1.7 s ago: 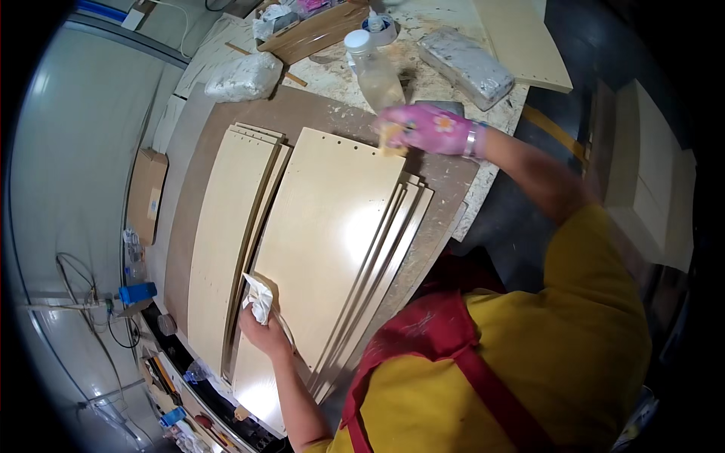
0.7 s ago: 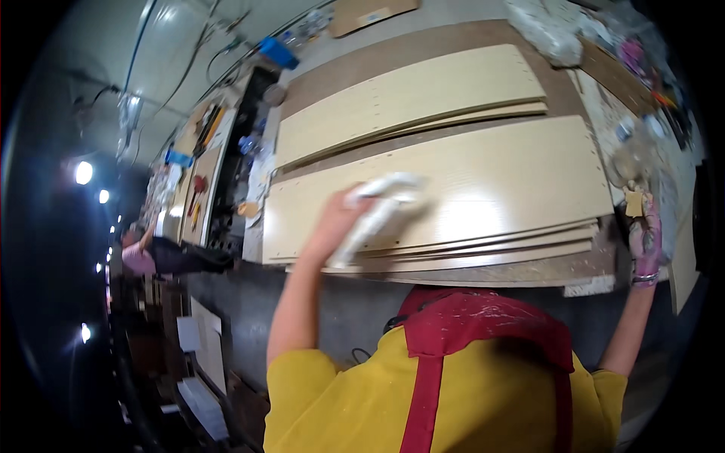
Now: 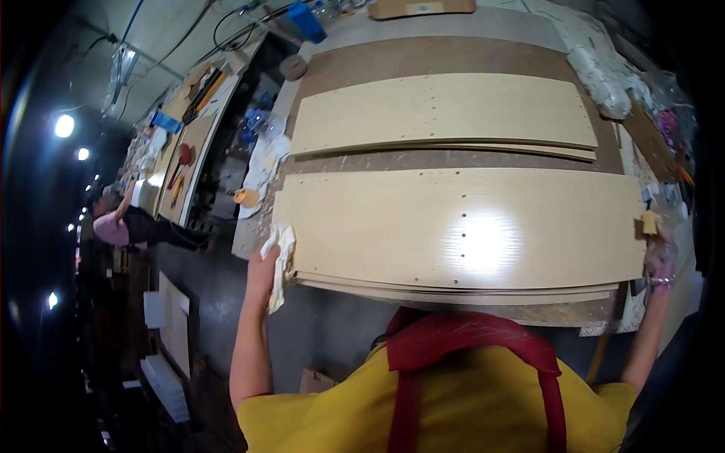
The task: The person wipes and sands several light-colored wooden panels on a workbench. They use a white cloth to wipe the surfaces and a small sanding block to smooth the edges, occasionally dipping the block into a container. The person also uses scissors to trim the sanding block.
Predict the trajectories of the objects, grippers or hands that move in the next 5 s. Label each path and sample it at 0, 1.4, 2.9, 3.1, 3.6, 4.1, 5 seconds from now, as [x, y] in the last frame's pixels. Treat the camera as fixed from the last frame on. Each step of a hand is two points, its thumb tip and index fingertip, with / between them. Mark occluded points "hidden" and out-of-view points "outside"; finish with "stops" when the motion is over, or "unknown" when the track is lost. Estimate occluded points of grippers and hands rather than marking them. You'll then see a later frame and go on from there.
white cloth: [281, 258] [444, 178] [530, 195] stops
small yellow sanding block: [649, 223] [649, 192] [617, 176] [620, 180] [619, 183] [621, 185] [628, 298]
light wooden panel with drilled holes: [462, 226] [466, 103] stops
plain light wooden panel: hidden [467, 228] [467, 228] [467, 228] [467, 228] [467, 228] [475, 216]
left hand: [276, 249]/[279, 244] [448, 168]/[447, 160] [528, 207]/[530, 194] [527, 208]/[531, 195] [524, 206]/[530, 194] [522, 205]/[528, 193] [528, 193]/[529, 180]
right hand: [661, 225]/[653, 215] [661, 195]/[656, 188] [618, 177]/[616, 165] [621, 180]/[618, 166] [622, 183]/[620, 174] [622, 187]/[618, 174] [627, 300]/[629, 288]

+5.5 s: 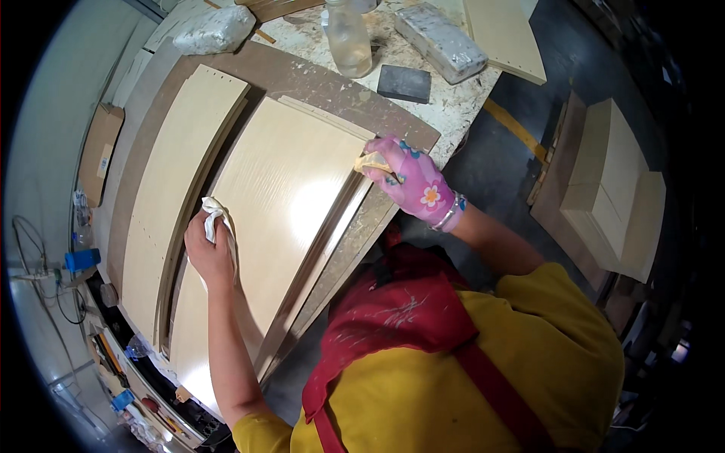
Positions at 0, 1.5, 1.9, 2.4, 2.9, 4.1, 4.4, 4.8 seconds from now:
white cloth: [217, 220] [217, 221] [218, 221] [217, 219] [217, 218] [181, 271] [182, 310] [182, 309]
small yellow sanding block: [372, 163] [320, 108] [294, 96] [404, 146] [359, 181] [359, 191] [314, 271] [287, 320]
plain light wooden panel: [266, 232] [270, 228] [268, 226] [267, 224] [265, 228] [255, 249] [253, 254] [248, 267]
left hand: [217, 221]/[208, 212] [218, 224]/[209, 216] [219, 225]/[211, 216] [219, 221]/[210, 214] [219, 221]/[211, 214] [176, 276]/[173, 267] [181, 317]/[175, 309] [182, 314]/[176, 308]
right hand: [369, 168]/[372, 144] [315, 107]/[313, 90] [286, 96]/[286, 84] [398, 145]/[389, 134] [359, 181]/[363, 161] [356, 198]/[358, 180] [318, 274]/[310, 267] [289, 322]/[280, 312]

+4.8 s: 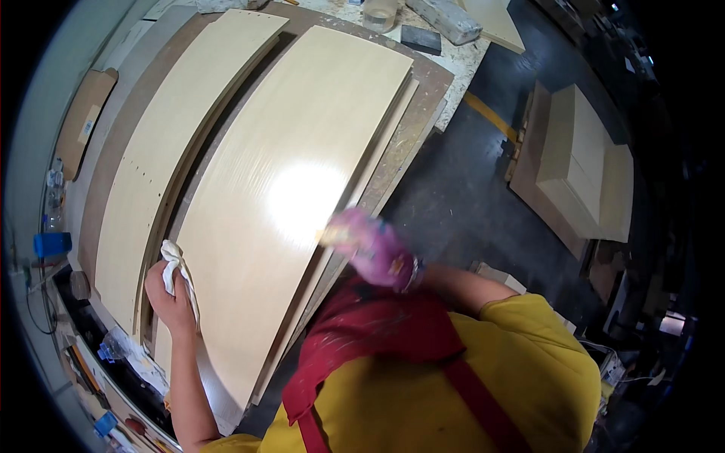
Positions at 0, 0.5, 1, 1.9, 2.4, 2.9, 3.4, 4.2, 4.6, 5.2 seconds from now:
white cloth: [176, 266] [173, 264] [174, 262] [204, 263] [294, 271] [175, 312] [166, 327] [170, 324] [167, 320] [187, 397]
small yellow sanding block: [336, 236] [345, 208] [311, 273] [319, 319] [377, 288] [351, 231] [288, 327] [246, 430] [239, 372] [158, 362]
plain light wooden panel: [266, 204] [267, 204] [254, 228] [247, 251] [247, 251] [247, 251] [234, 285] [233, 301] [230, 285] [219, 279]
left hand: [175, 273]/[168, 264] [172, 270]/[165, 261] [175, 264]/[166, 258] [204, 270]/[202, 253] [279, 277]/[299, 263] [175, 322]/[174, 308] [168, 333]/[159, 322] [172, 325]/[160, 315] [174, 323]/[159, 314] [179, 392]/[181, 389]
right hand: [336, 242]/[331, 221] [347, 218]/[342, 197] [311, 283]/[305, 273] [321, 325]/[316, 307] [377, 289]/[379, 272] [350, 235]/[354, 215] [293, 338]/[282, 335] [253, 433]/[240, 424] [238, 365]/[231, 362] [149, 359]/[151, 353]

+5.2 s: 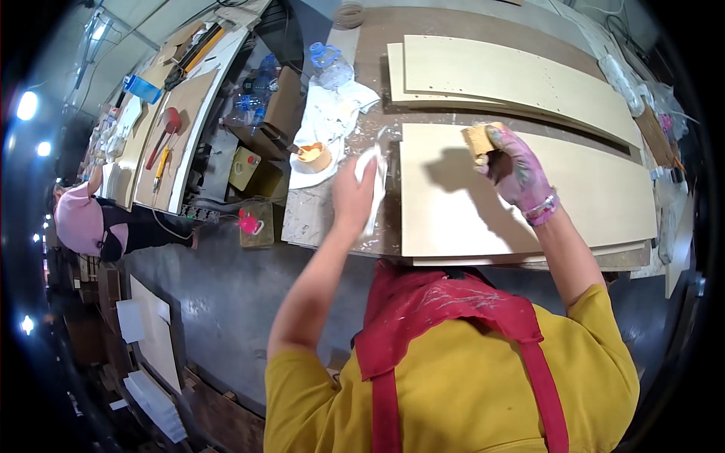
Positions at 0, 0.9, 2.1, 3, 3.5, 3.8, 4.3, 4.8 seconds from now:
white cloth: [372, 176] [259, 197] [267, 193] [281, 190] [287, 189] [286, 186] [287, 180] [282, 185]
small yellow sanding block: [480, 139] [345, 130] [313, 143] [328, 124] [321, 130] [326, 133] [335, 122] [334, 131]
left hand: [384, 163]/[377, 164] [277, 156]/[266, 164] [274, 149]/[278, 157] [285, 150]/[284, 150] [294, 153]/[292, 151] [291, 147]/[288, 146] stops
right hand: [494, 129]/[486, 129] [348, 120]/[351, 124] [315, 144]/[320, 128] [325, 120]/[331, 117] [321, 125]/[326, 120] [324, 126]/[328, 124] [338, 113]/[334, 114] [328, 130]/[323, 113]

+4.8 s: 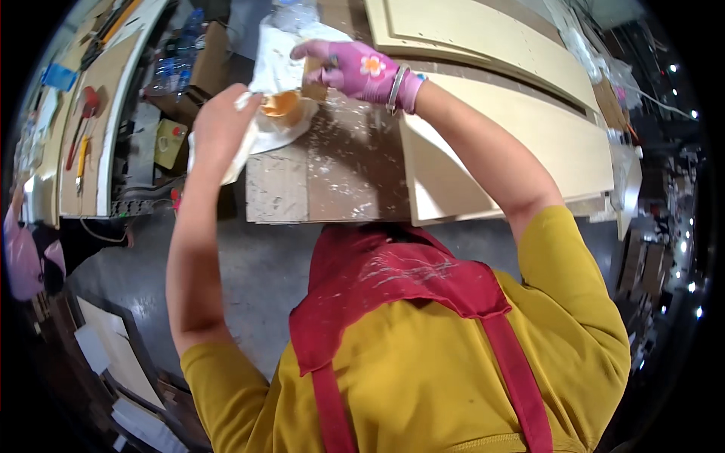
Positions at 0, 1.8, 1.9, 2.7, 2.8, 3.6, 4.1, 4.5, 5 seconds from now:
white cloth: [240, 153] [464, 269] [483, 264] [504, 191] [505, 190] [491, 206] [349, 223] [362, 171] [378, 101]
small yellow sanding block: [314, 77] [462, 99] [456, 97] [389, 180] [384, 165] [443, 31] [536, 125] [532, 130] [530, 124]
left hand: [255, 97]/[244, 95] [470, 262]/[461, 227] [501, 259]/[496, 224] [508, 183]/[504, 164] [508, 184]/[506, 165] [491, 194]/[489, 172] [336, 201]/[323, 196] [362, 140]/[336, 127] [383, 80]/[356, 61]
right hand: [307, 76]/[296, 56] [471, 103]/[448, 82] [468, 95]/[444, 75] [394, 180]/[364, 184] [392, 165]/[362, 167] [462, 37]/[428, 11] [549, 121]/[534, 108] [543, 127]/[527, 114] [540, 122]/[528, 111]

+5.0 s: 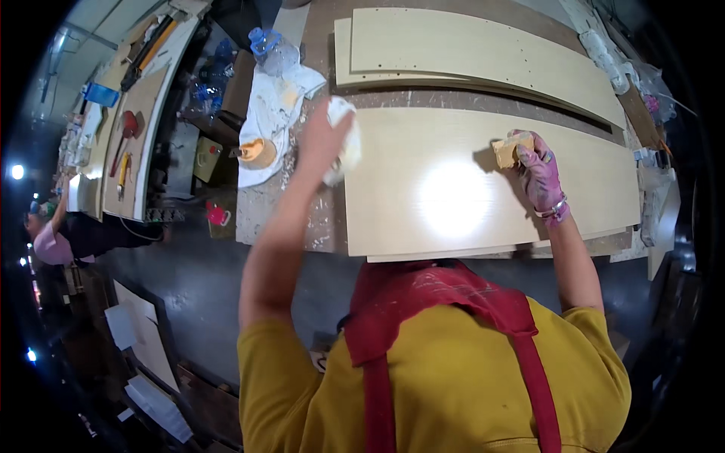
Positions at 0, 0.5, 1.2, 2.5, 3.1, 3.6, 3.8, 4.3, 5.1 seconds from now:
white cloth: [346, 138] [424, 216] [426, 216] [511, 169] [516, 163] [607, 144] [600, 143] [479, 126] [298, 135]
small yellow sanding block: [511, 149] [461, 103] [344, 110] [590, 119] [643, 148] [632, 204] [632, 199] [631, 199] [636, 190]
plain light wooden panel: [493, 183] [495, 183] [499, 180] [479, 174] stops
left hand: [347, 117]/[324, 101] [425, 220]/[431, 191] [427, 217]/[430, 189] [509, 173]/[520, 151] [518, 158]/[518, 136] [623, 165]/[625, 158] [612, 160]/[609, 146] [492, 119]/[477, 106] [296, 121]/[284, 113]
right hand: [521, 147]/[512, 134] [466, 97]/[464, 98] [347, 120]/[347, 104] [591, 130]/[589, 126] [646, 147]/[647, 141] [638, 211]/[634, 201] [637, 207]/[634, 196] [639, 207]/[638, 198] [640, 198]/[639, 191]

